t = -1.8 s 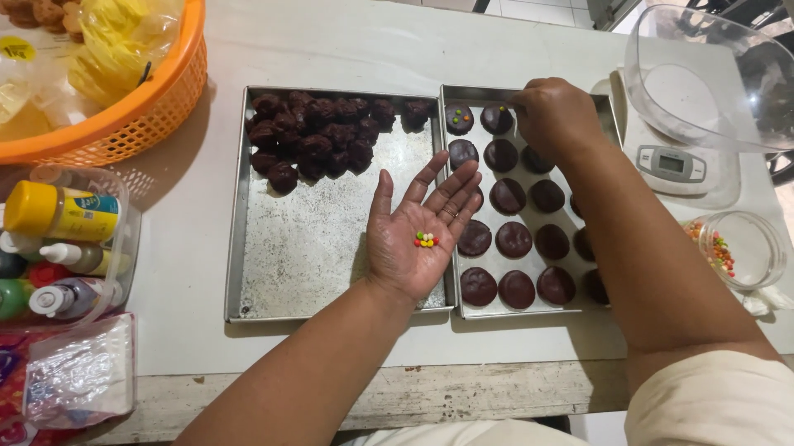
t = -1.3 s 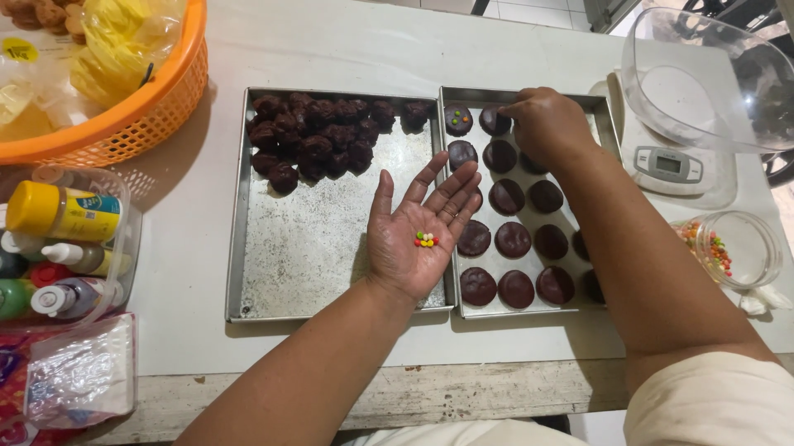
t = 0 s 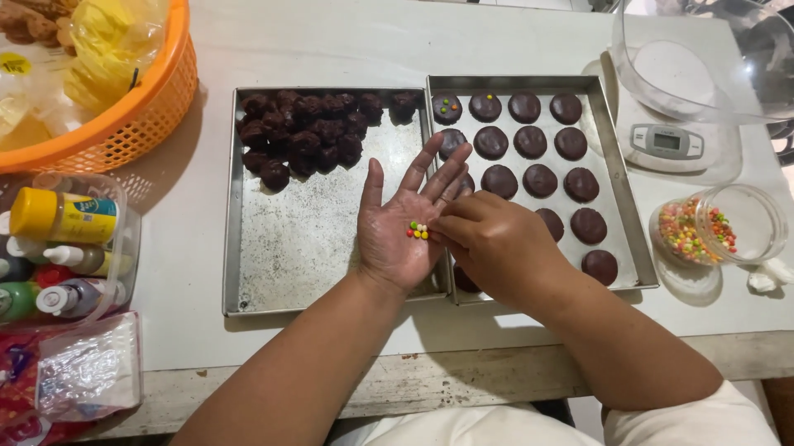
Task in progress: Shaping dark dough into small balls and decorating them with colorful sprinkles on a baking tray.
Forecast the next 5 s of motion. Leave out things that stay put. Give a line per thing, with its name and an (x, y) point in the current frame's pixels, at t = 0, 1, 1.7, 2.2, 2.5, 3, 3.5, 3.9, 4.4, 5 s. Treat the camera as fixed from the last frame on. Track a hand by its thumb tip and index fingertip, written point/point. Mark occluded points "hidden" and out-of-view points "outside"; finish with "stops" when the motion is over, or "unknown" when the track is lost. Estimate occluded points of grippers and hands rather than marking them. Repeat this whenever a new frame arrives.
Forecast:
red sprinkle: hidden (435, 224) hidden hidden hidden hidden hidden (483, 101) stops
right hand: (439, 231)/(433, 228) (462, 206)/(454, 198) (455, 206)/(456, 204) (501, 92)/(505, 92) (493, 93)/(493, 96) (487, 93)/(497, 100) (502, 105)/(481, 100) (502, 94)/(489, 90) (479, 187)/(472, 174) (436, 223)/(429, 227)

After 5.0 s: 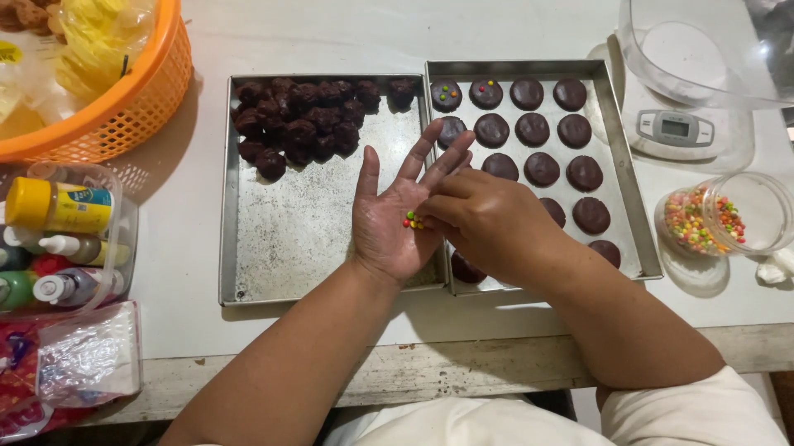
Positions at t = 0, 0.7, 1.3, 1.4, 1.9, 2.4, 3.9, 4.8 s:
white sprinkle: hidden (487, 128) (498, 92) stops
green sprinkle: (409, 214) (405, 211) (407, 210) (406, 210) (406, 212) (407, 211) hidden (460, 110)
left hand: (370, 145)/(437, 123) (367, 144)/(433, 121) (368, 142)/(433, 122) (368, 142)/(433, 121) (368, 143)/(433, 122) (369, 143)/(434, 122) (377, 143)/(447, 122) (350, 146)/(412, 122)
right hand: (431, 215)/(423, 219) (490, 134)/(492, 124) (500, 93)/(502, 90) (500, 93)/(500, 91) (498, 91)/(498, 88) (497, 88)/(502, 86) (438, 207)/(425, 214) (467, 114)/(465, 114)

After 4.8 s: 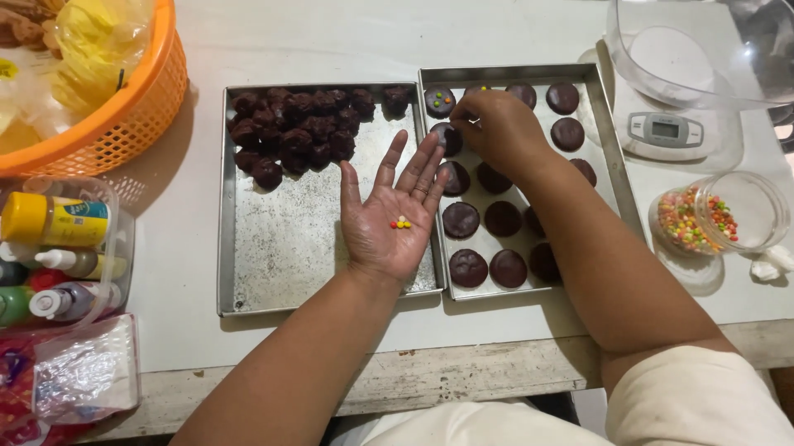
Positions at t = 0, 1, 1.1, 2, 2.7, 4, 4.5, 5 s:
white sprinkle: (402, 218) (404, 223) (404, 223) (402, 222) hidden (464, 127) (455, 133) (454, 132)
left hand: (343, 159)/(405, 134) (348, 164)/(409, 138) (348, 163)/(408, 137) (342, 165)/(405, 138) (361, 150)/(431, 123) (348, 157)/(410, 129) stops
right hand: (459, 124)/(457, 124) (455, 128)/(450, 130) (466, 125)/(451, 127) (464, 135)/(448, 135) (439, 217)/(423, 211) (472, 128)/(471, 128) (467, 132)/(464, 133) (473, 134)/(459, 133)

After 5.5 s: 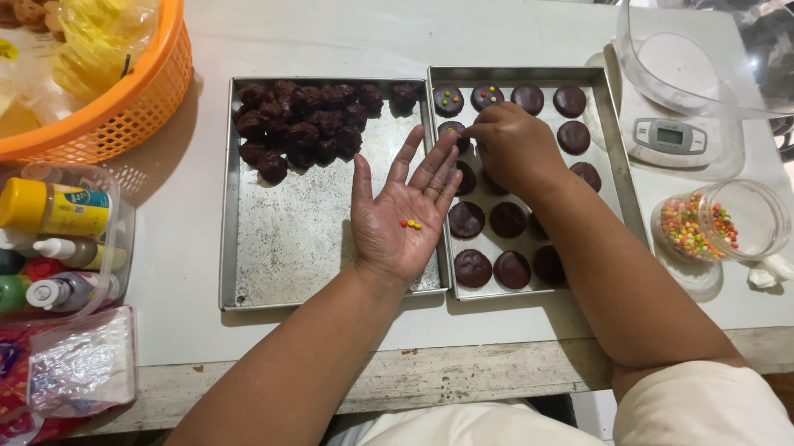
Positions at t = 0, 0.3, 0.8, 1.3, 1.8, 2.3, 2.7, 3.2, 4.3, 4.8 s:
small bunch of colorful sprinkles: (412, 223) (411, 224) (415, 221) (412, 222) (407, 220) (407, 220) (407, 222) (407, 222) (407, 223) (423, 234)
yellow sprinkle: hidden hidden (424, 224) (421, 226) (469, 124) hidden hidden hidden hidden hidden
red sprinkle: (404, 223) (404, 223) (409, 220) (408, 220) (403, 218) (403, 219) (404, 220) (402, 221) (403, 221) (420, 232)
yellow sprinkle: hidden hidden hidden hidden (411, 223) (412, 223) (411, 223) (411, 225) (411, 225) (427, 238)
left hand: (359, 152)/(420, 129) (359, 153)/(421, 129) (365, 145)/(434, 121) (362, 148)/(430, 122) (349, 151)/(416, 123) (352, 150)/(418, 123) (352, 151)/(418, 124) (352, 151)/(418, 125) (354, 152)/(418, 128) (384, 152)/(458, 130)
right hand: (483, 139)/(463, 136) (486, 133)/(466, 131) (435, 221)/(427, 213) (428, 224)/(427, 223) (475, 128)/(476, 120) (463, 139)/(466, 136) (459, 138)/(464, 134) (458, 142)/(464, 137) (509, 103)/(496, 95) (487, 201)/(482, 193)

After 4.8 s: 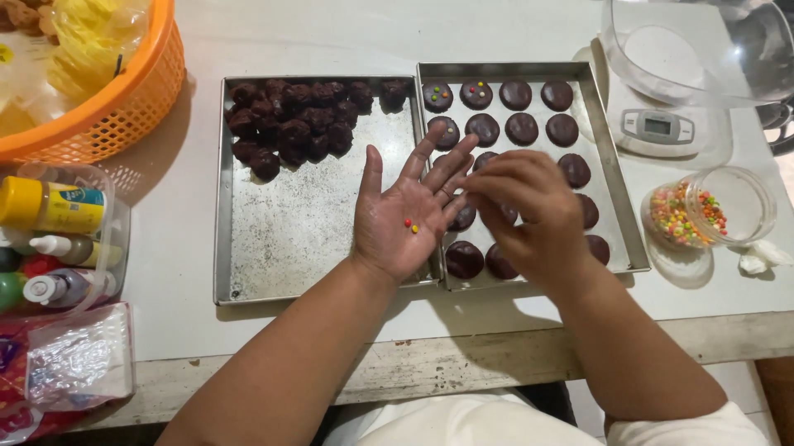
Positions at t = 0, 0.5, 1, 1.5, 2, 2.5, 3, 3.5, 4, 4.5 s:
red sprinkle: (407, 223) (429, 201) (452, 177) (476, 153) (452, 158) hidden hidden hidden hidden (447, 161)
yellow sprinkle: (414, 229) (412, 226) (409, 223) (407, 221) (401, 222) (401, 220) (399, 219) (401, 217) (410, 223) (477, 154)
left hand: (369, 144)/(442, 122) (387, 146)/(461, 132) (389, 145)/(460, 136) (355, 145)/(420, 121) (342, 148)/(409, 122) (342, 148)/(408, 123) (340, 147)/(404, 122) (345, 142)/(413, 116) (357, 141)/(434, 116) (344, 143)/(400, 120)
right hand: (472, 190)/(466, 182) (439, 218)/(425, 220) (430, 216)/(417, 218) (473, 165)/(474, 156) (459, 162)/(460, 157) (454, 164)/(458, 165) (463, 171)/(452, 170) (469, 171)/(461, 159) (425, 223)/(414, 217) (473, 161)/(475, 154)

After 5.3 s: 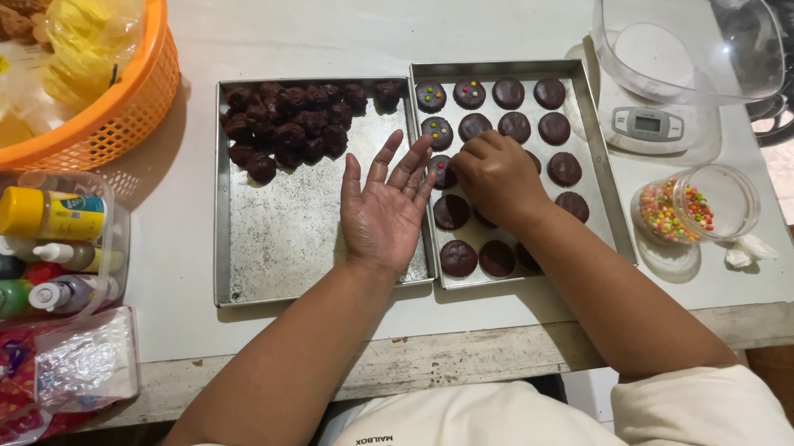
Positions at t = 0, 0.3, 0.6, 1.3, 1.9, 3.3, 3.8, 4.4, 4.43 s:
left hand: (345, 153)/(398, 132) (346, 154)/(399, 133) (347, 153)/(400, 132) (347, 154)/(399, 133) (353, 154)/(399, 135) (378, 151)/(430, 134) (385, 152)/(435, 131) stops
right hand: (457, 165)/(459, 166) (457, 169)/(462, 172) (464, 170)/(463, 171) (484, 160)/(476, 157) (692, 205)/(693, 192) (506, 190)/(489, 185) (428, 210)/(381, 209) (414, 218)/(374, 225) (413, 215)/(374, 225)

